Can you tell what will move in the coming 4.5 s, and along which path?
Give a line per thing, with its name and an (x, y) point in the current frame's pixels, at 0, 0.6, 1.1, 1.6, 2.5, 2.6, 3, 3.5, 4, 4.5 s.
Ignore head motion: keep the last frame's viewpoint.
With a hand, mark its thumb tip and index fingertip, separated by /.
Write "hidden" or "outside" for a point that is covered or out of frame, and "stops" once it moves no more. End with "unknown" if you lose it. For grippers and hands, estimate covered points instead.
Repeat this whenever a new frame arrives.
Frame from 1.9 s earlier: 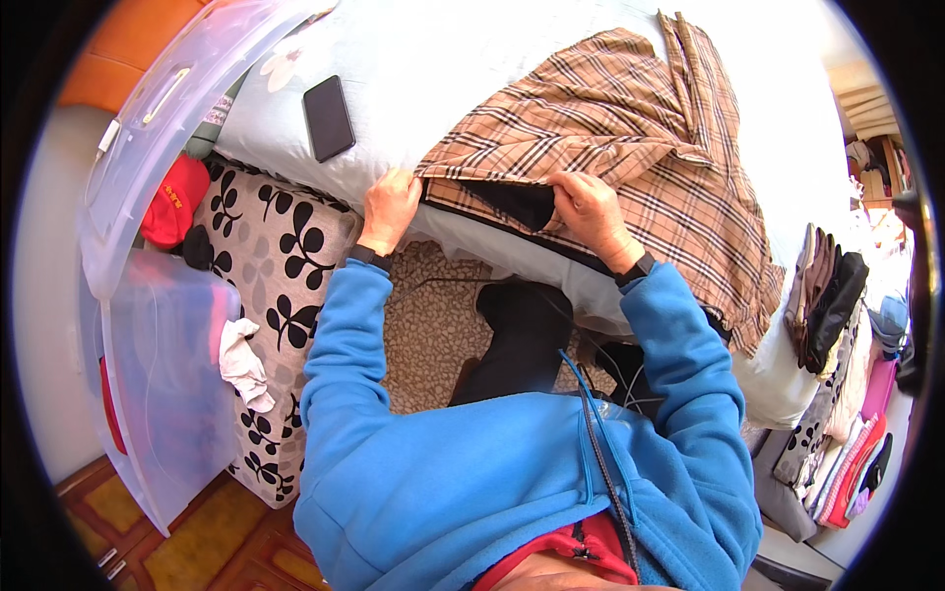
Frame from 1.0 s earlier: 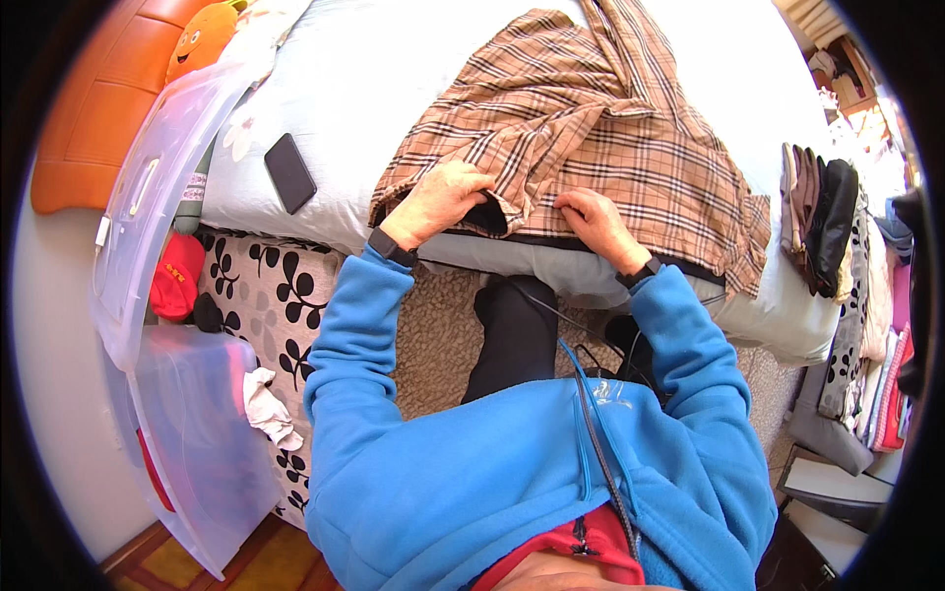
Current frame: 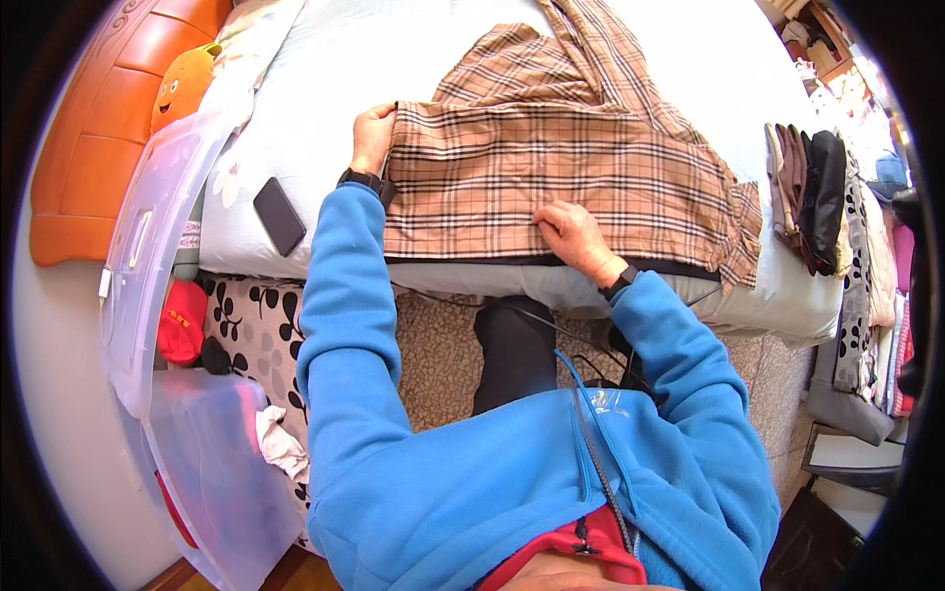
tan plaid shirt: (564, 160) (581, 164) (599, 173) (593, 166) (565, 167) (564, 168) (554, 174) (572, 173) (627, 151) (671, 181)
left hand: (396, 108)/(402, 102) (436, 129)/(413, 98) (459, 164)/(446, 131) (417, 151)/(392, 127) (579, 20)/(574, 24) (580, 16)/(574, 19) (544, 20)/(531, 18) (551, 0)/(547, 1) outside (606, 298)/(611, 284)
right hand: (544, 222)/(541, 222) (539, 227)/(536, 223) (670, 224)/(664, 214) (726, 240)/(733, 224) (724, 260)/(735, 235) (726, 260)/(736, 235) (728, 261)/(737, 237) (728, 261)/(737, 237) (723, 253)/(734, 231) (724, 246)/(734, 225)

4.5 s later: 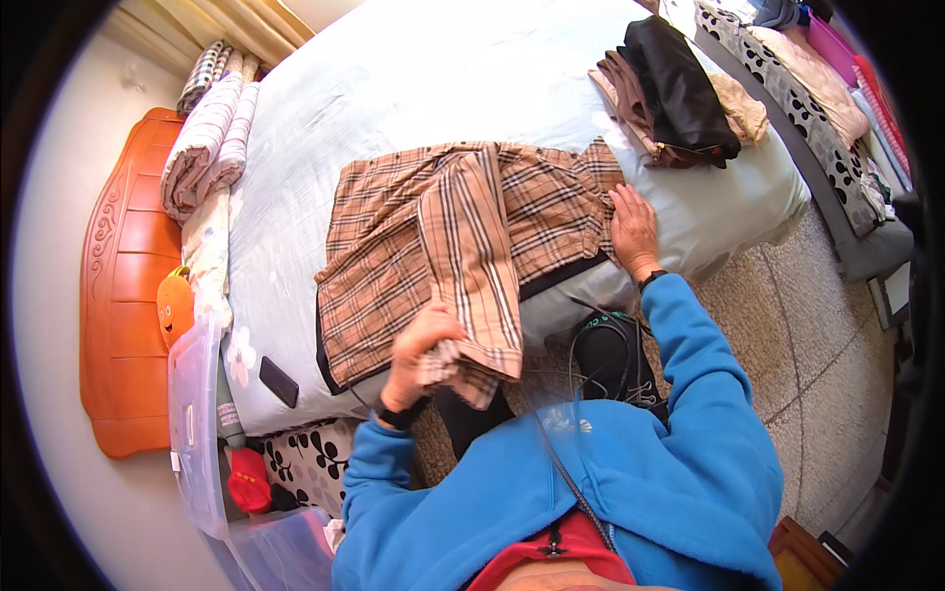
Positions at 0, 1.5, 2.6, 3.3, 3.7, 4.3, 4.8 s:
tan plaid shirt: (464, 229) (461, 238) (476, 231) (476, 230) (482, 229) (486, 229) (491, 224)
left hand: (459, 351)/(458, 339) (420, 358)/(430, 347) (503, 187)/(510, 178) (528, 189)/(525, 185) (527, 192)/(518, 189) (523, 192)/(518, 195) (531, 147)/(528, 149)
right hand: (618, 215)/(614, 190) (535, 205)/(521, 200) (526, 161)/(526, 173) (536, 168)/(534, 167) (554, 208)/(551, 198) (554, 207)/(554, 200) (558, 194)/(560, 190)

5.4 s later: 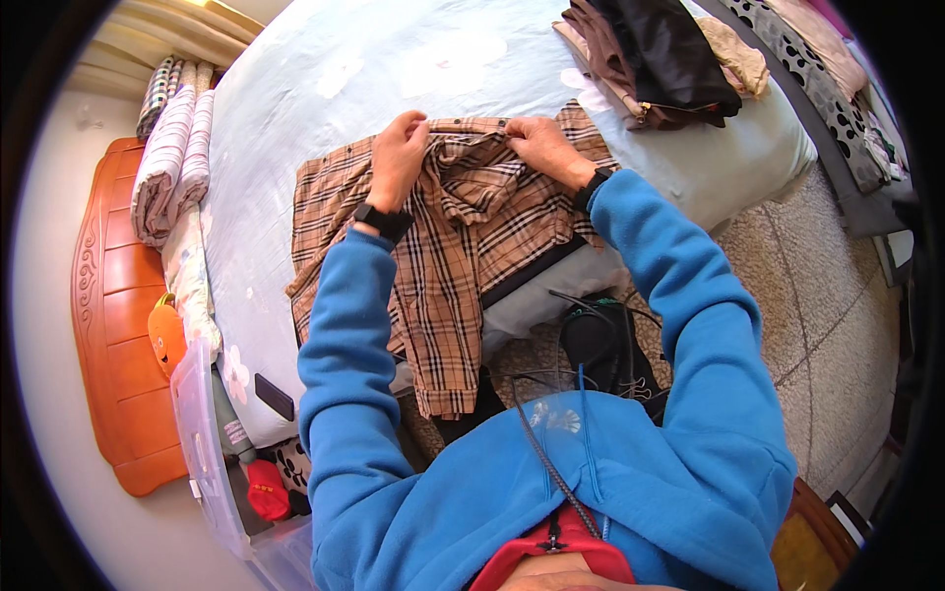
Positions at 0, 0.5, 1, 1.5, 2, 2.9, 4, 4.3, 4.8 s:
tan plaid shirt: (449, 216) (437, 219) (432, 223) (433, 223) (431, 225) (431, 228) (410, 254) (408, 253) (416, 262)
left hand: (427, 124)/(424, 118) (404, 184)/(405, 185) (404, 187)/(404, 187) (412, 190)/(410, 193) (418, 201)/(418, 200) (439, 198)/(431, 194) (449, 384)/(442, 367) (287, 391)/(282, 378) (139, 278)/(137, 268)
right hand: (509, 137)/(502, 133) (500, 136)/(500, 124) (477, 170)/(473, 170) (483, 168)/(482, 163) (485, 156)/(494, 155) (493, 136)/(489, 129) (563, 154)/(556, 137) (557, 157)/(553, 144) (542, 145)/(539, 133)

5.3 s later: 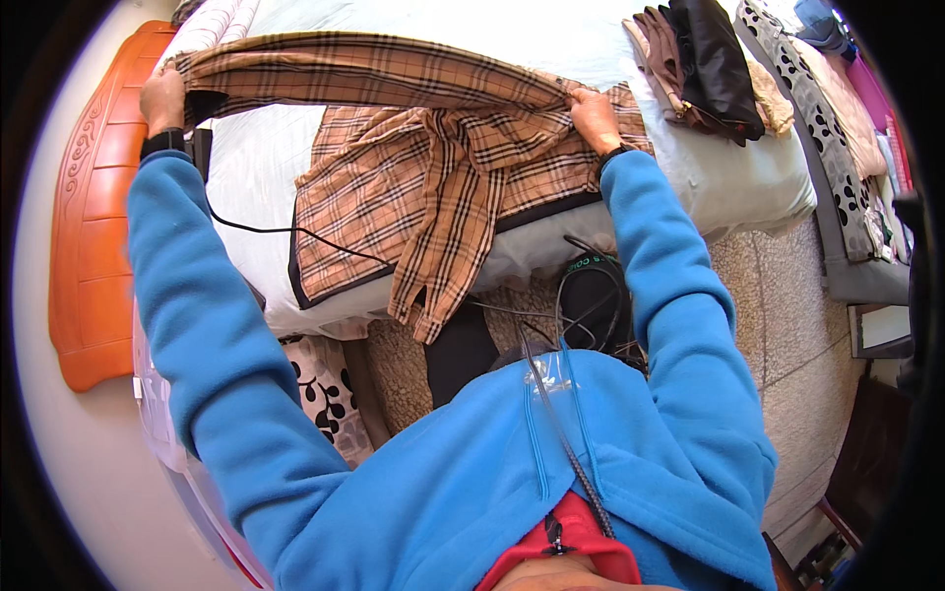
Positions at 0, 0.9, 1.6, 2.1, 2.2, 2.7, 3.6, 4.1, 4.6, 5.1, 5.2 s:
tan plaid shirt: (458, 163) (452, 160) (426, 196) (423, 201) (418, 206) (411, 203) (455, 167) (464, 156) (464, 148) stops
left hand: (169, 61)/(167, 67) (332, 368)/(337, 365) (324, 317)/(330, 307) (366, 329)/(375, 322) (355, 321)/(363, 313) (368, 297)/(349, 274) (192, 32)/(199, 26) outside outside outside outside
right hand: (569, 97)/(570, 97) (578, 103)/(577, 98) (478, 314)/(456, 298) (429, 305)/(431, 297) (420, 308)/(419, 299) (404, 298)/(399, 288) (557, 133)/(552, 126) (554, 134)/(548, 117) (560, 112)/(567, 105) (550, 98)/(549, 88) (554, 97)/(555, 94)

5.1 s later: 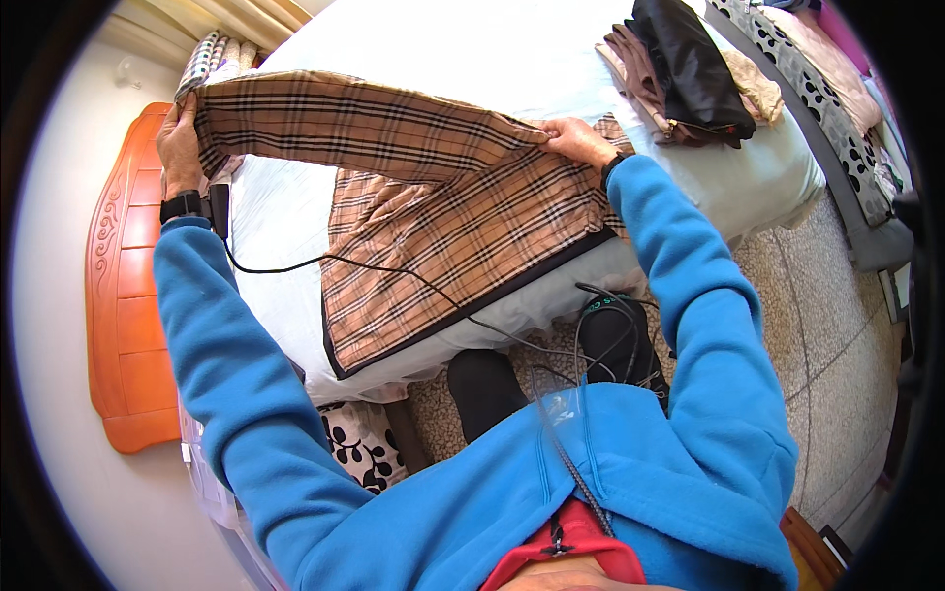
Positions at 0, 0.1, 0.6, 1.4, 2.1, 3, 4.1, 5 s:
tan plaid shirt: (465, 211) (464, 212) (458, 218) (416, 259) (442, 236) (469, 214) stops
left hand: (188, 96)/(196, 90) (185, 101)/(195, 92) (193, 256)/(202, 233) (453, 399)/(452, 384) (429, 404)/(426, 391) (360, 183)/(376, 183) (382, 212)/(379, 219) (369, 224)/(367, 230)
right hand: (541, 144)/(540, 134) (546, 142)/(547, 138) (554, 137)/(557, 137) (522, 153)/(517, 131) (542, 171)/(544, 139) (496, 292)/(484, 267) (502, 259)/(504, 256) (495, 250)/(502, 247)

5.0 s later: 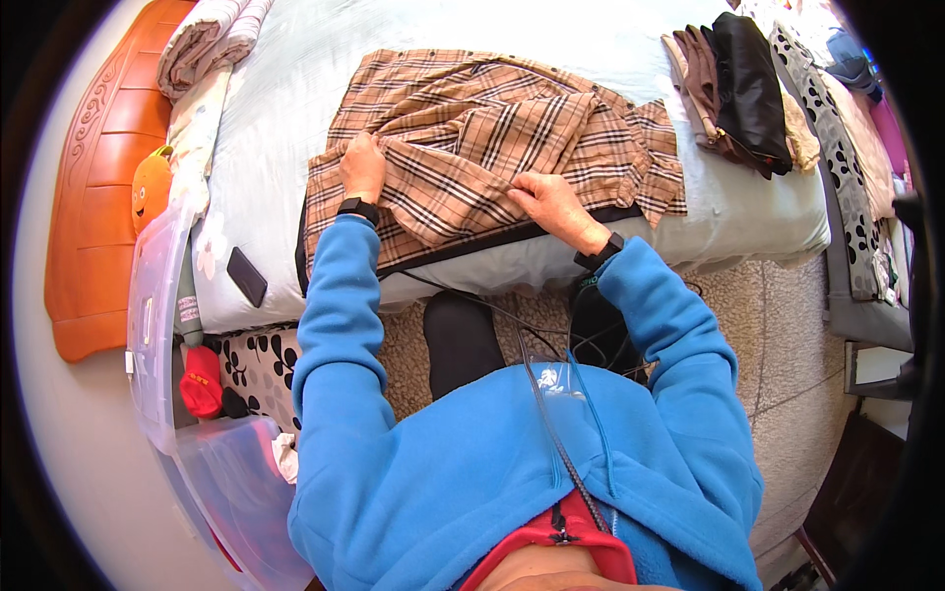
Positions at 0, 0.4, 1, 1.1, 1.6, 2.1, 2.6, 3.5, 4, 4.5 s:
tan plaid shirt: (490, 145) (484, 142) (469, 152) (466, 152) (448, 152) (444, 163) (438, 158) (441, 163) (439, 153) (439, 153)
left hand: (375, 136)/(370, 143) (377, 141)/(373, 145) (471, 242)/(455, 199) (471, 234)/(454, 198) (464, 177)/(439, 150) (373, 203)/(344, 190) (320, 226)/(313, 229) (307, 256)/(302, 256) (348, 209)/(329, 184) (343, 204)/(328, 188)
right hand: (511, 193)/(517, 192) (512, 203)/(520, 193) (515, 202)/(523, 195) (517, 200)/(522, 193) (482, 231)/(470, 190) (488, 227)/(474, 186) stops

